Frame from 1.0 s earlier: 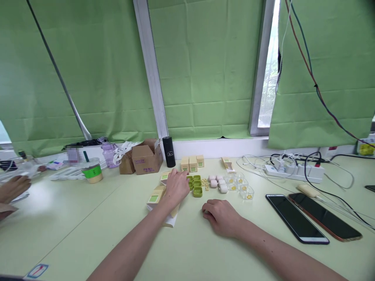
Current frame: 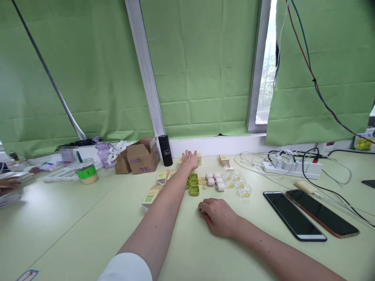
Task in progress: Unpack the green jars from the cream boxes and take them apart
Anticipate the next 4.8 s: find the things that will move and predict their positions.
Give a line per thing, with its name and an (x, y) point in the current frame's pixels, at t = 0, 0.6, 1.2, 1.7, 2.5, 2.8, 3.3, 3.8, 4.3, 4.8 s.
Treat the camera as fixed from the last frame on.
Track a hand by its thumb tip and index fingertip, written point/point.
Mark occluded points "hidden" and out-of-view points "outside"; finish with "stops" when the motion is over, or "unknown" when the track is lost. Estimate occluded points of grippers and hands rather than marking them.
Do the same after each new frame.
cream box with green label: (199, 159) (203, 162) (203, 176) (206, 201) (204, 202) (204, 201) (205, 202) (204, 201) (201, 196) (201, 196)
left hand: (197, 163)/(196, 153) (201, 162)/(202, 155) (199, 177)/(201, 170) (202, 205)/(202, 189) (195, 204)/(197, 190) (194, 202)/(196, 189) (200, 209)/(198, 187) (206, 211)/(200, 197) (203, 205)/(199, 191) (199, 203)/(200, 196)
right hand: (205, 214)/(205, 216) (204, 215)/(204, 216) (221, 186)/(220, 192) (218, 196)/(217, 195) (219, 196)/(215, 194) (220, 194)/(213, 193) (220, 193)/(212, 191) (217, 195)/(211, 191) (210, 202)/(209, 189) (210, 203)/(208, 190)

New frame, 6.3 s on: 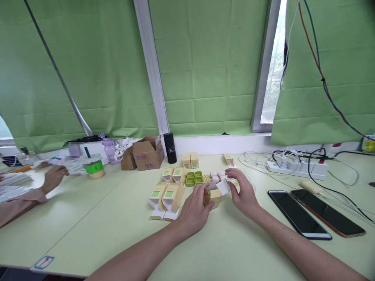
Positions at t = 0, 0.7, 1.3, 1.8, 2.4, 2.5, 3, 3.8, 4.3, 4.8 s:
cream box with green label: (213, 197) (211, 196) (210, 195) (209, 194) (211, 194) (210, 193) (207, 186) (198, 179) (202, 180) (207, 186)
green jar with white insert: hidden hidden hidden (213, 191) (215, 190) (216, 190) (223, 186) (220, 195) (219, 198) (219, 199)
clear plastic jar shell: hidden hidden hidden hidden hidden hidden (226, 188) (220, 199) (219, 201) (220, 204)
left hand: (212, 203)/(211, 186) (213, 203)/(207, 182) (214, 206)/(208, 183) (209, 203)/(212, 183) (208, 201)/(213, 183) (207, 200)/(212, 183) (203, 195)/(205, 176) (198, 180)/(195, 174) (196, 182)/(198, 178) (202, 183)/(202, 180)
right hand: (231, 182)/(225, 176) (224, 191)/(222, 194) (222, 200)/(217, 195) (219, 196)/(215, 193) (219, 187)/(221, 193) (220, 185)/(222, 191) (228, 178)/(229, 183) (220, 188)/(221, 192) (219, 190)/(217, 189) (214, 190)/(212, 184)

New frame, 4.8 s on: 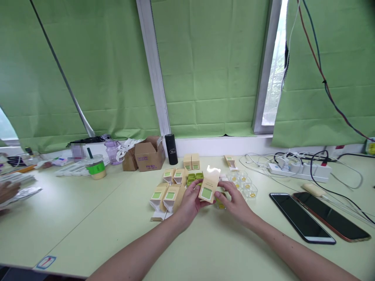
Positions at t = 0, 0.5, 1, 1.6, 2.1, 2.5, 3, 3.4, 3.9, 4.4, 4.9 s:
left hand: (203, 185)/(204, 181) (208, 192)/(206, 180) (211, 194)/(207, 183) (212, 194)/(206, 183) (210, 200)/(207, 183) (210, 193)/(207, 185) (208, 191)/(208, 185) (212, 196)/(207, 186) (210, 192)/(205, 184) stops
right hand: (215, 192)/(213, 186) (220, 185)/(218, 185) (217, 187)/(217, 185) (216, 189)/(216, 188) (218, 186)/(216, 183) (220, 185)/(217, 182) (220, 184)/(217, 184) (220, 184)/(217, 185) (218, 186)/(218, 183) stops

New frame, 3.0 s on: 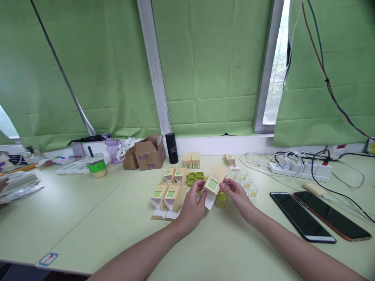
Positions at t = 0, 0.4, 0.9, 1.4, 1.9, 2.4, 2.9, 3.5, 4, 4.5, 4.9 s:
cream box with green label: (213, 185) (213, 185) (212, 186) (211, 185) (211, 186) (212, 184) (223, 195) (222, 192) (207, 168) (211, 155) (215, 157)
left hand: (208, 189)/(208, 184) (212, 195)/(208, 185) (210, 190)/(206, 183) (207, 188)/(207, 180) (208, 190)/(210, 181) (207, 189)/(208, 182) (201, 196)/(215, 195) (204, 195)/(215, 191) (206, 175)/(205, 177) (213, 155)/(211, 160) (219, 159)/(214, 160)
right hand: (220, 183)/(217, 183) (221, 182)/(218, 183) (218, 185)/(219, 182) (217, 187)/(215, 187) (218, 188)/(217, 189) (220, 186)/(218, 187) (229, 180)/(223, 178) (223, 185)/(221, 181) (223, 184)/(220, 180) (223, 187)/(220, 185) (223, 187)/(220, 185)

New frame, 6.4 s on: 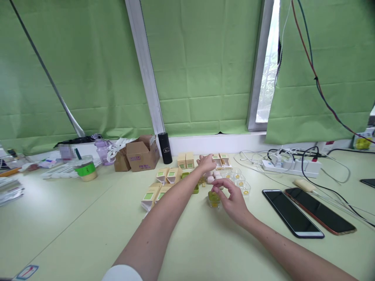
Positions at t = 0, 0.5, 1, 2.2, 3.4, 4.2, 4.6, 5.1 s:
green jar with white insert: (214, 198) (214, 200) (207, 190) (208, 186) (204, 190) (203, 193) (192, 184) (193, 185)
clear plastic jar shell: (214, 202) (214, 204) (209, 193) (209, 186) (208, 190) (208, 192) (209, 187) (218, 178)
left hand: (216, 164)/(214, 156) (209, 202)/(218, 186) (207, 194)/(205, 182) (201, 191)/(202, 182) (198, 188)/(198, 189) (197, 192)/(199, 196) (188, 178)/(186, 183) (191, 182)/(189, 186)
right hand: (216, 187)/(213, 185) (222, 180)/(221, 179) (215, 185)/(214, 182) (215, 185)/(211, 184) (208, 196)/(210, 182) (206, 201)/(205, 184) (211, 195)/(209, 182) (221, 185)/(219, 186)

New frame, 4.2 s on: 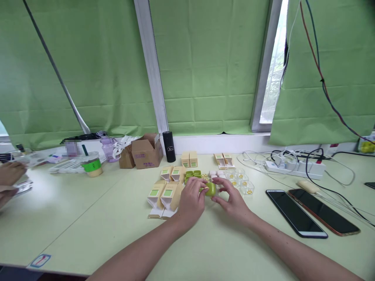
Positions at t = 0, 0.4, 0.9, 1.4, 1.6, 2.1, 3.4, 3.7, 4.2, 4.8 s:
green jar with white insert: (211, 189) (200, 181) (201, 182) (203, 183) (203, 184) (205, 184) (211, 190) (214, 185) (218, 183) (216, 186)
clear plastic jar shell: (215, 189) (216, 184) (226, 175) (237, 185) (235, 188) (235, 188) hidden hidden hidden hidden
left hand: (205, 188)/(207, 192) (196, 175)/(194, 180) (198, 178)/(197, 183) (201, 181)/(198, 185) (201, 181)/(198, 185) (203, 182)/(199, 185) (208, 185)/(206, 189) (207, 183)/(204, 187) (208, 183)/(204, 188) (212, 186)/(209, 183)
right hand: (213, 197)/(212, 180) (219, 191)/(217, 178) (229, 182)/(226, 182) (240, 182)/(238, 185) (242, 186)/(241, 189) (242, 189)/(242, 189) (219, 192)/(212, 183) (219, 186)/(216, 181) (224, 180)/(222, 182) (219, 186)/(219, 183)

